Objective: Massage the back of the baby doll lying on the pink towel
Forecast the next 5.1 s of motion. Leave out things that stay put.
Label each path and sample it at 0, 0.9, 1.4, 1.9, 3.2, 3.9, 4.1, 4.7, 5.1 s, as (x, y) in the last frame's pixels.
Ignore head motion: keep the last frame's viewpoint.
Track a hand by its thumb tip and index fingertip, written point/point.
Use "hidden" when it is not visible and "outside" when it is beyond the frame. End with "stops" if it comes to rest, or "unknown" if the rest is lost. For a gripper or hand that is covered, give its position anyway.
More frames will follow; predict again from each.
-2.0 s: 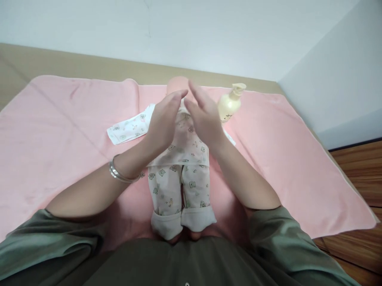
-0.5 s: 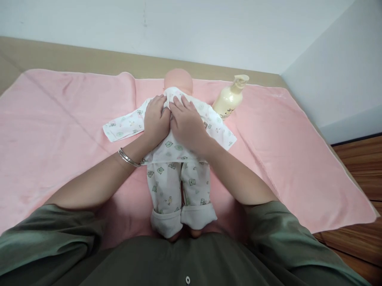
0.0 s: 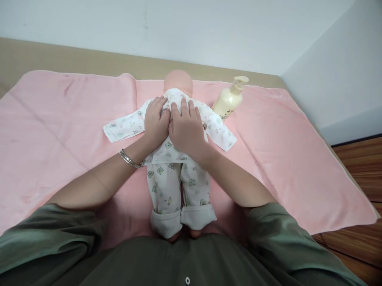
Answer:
left hand: (167, 110)/(171, 100) (170, 110)/(172, 99) (179, 115)/(177, 101) (169, 106)/(172, 98) (172, 107)/(174, 98) (170, 110)/(173, 96) (171, 111)/(173, 96) (170, 108)/(173, 97) (179, 115)/(181, 103)
right hand: (171, 119)/(172, 101) (182, 106)/(186, 94) (185, 105)/(184, 96) (176, 117)/(177, 101) (178, 116)/(177, 101) (178, 113)/(180, 101) (181, 107)/(188, 93) (178, 117)/(183, 101) (181, 110)/(184, 93)

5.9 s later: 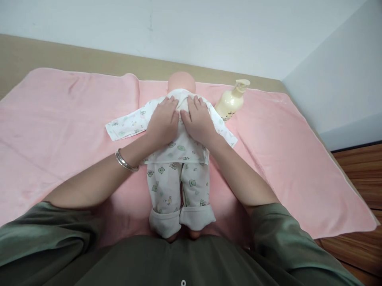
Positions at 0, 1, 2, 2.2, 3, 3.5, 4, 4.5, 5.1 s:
left hand: (176, 112)/(177, 101) (173, 110)/(173, 97) (174, 110)/(174, 99) (174, 111)/(176, 99) (176, 110)/(176, 99) (180, 117)/(180, 104) (176, 113)/(178, 101) (169, 106)/(173, 96) (169, 107)/(173, 97)
right hand: (183, 112)/(189, 97) (179, 118)/(184, 101) (185, 111)/(187, 97) (185, 112)/(187, 98) (184, 117)/(186, 101) (187, 109)/(186, 96) (186, 113)/(184, 98) (179, 121)/(178, 103) (184, 108)/(180, 92)

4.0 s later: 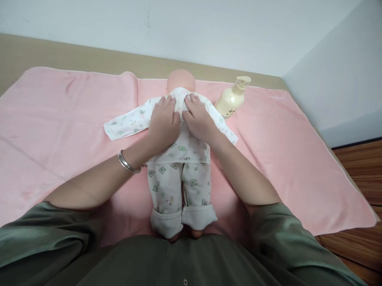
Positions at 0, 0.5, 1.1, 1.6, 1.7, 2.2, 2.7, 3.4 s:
left hand: (176, 111)/(177, 99) (168, 104)/(172, 94) (168, 106)/(172, 96) (169, 106)/(172, 95) (169, 107)/(172, 95) (169, 105)/(172, 95) (172, 86)/(174, 80) (212, 64)/(237, 76)
right hand: (186, 112)/(183, 96) (179, 120)/(178, 101) (184, 106)/(180, 90) (179, 110)/(177, 96) (180, 108)/(179, 92) (178, 106)/(175, 91) (221, 86)/(202, 52) (221, 76)/(220, 77)

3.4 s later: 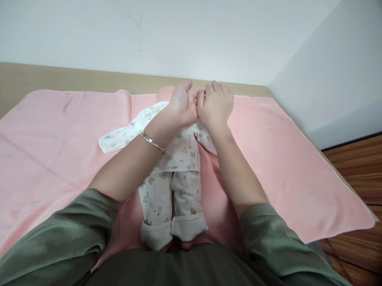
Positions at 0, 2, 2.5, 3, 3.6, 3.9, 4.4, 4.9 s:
right hand: (203, 90)/(203, 91) (86, 143)/(73, 70) (220, 54)/(173, 9) (241, 3)/outside (162, 101)/(157, 55) (153, 128)/(154, 75) (168, 121)/(162, 105) (166, 125)/(169, 111)

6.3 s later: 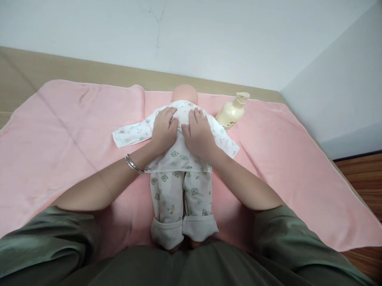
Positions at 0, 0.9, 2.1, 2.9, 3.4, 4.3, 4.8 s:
left hand: (175, 118)/(178, 109) (179, 116)/(183, 109) (177, 116)/(176, 108) (177, 117)/(176, 108) (179, 120)/(182, 115) (177, 116)/(177, 111) (177, 118)/(181, 125)
right hand: (184, 125)/(188, 110) (189, 122)/(186, 114) (188, 118)/(188, 126) (182, 118)/(188, 108) (184, 119)/(187, 108) (184, 123)/(186, 120) (184, 118)/(189, 106)

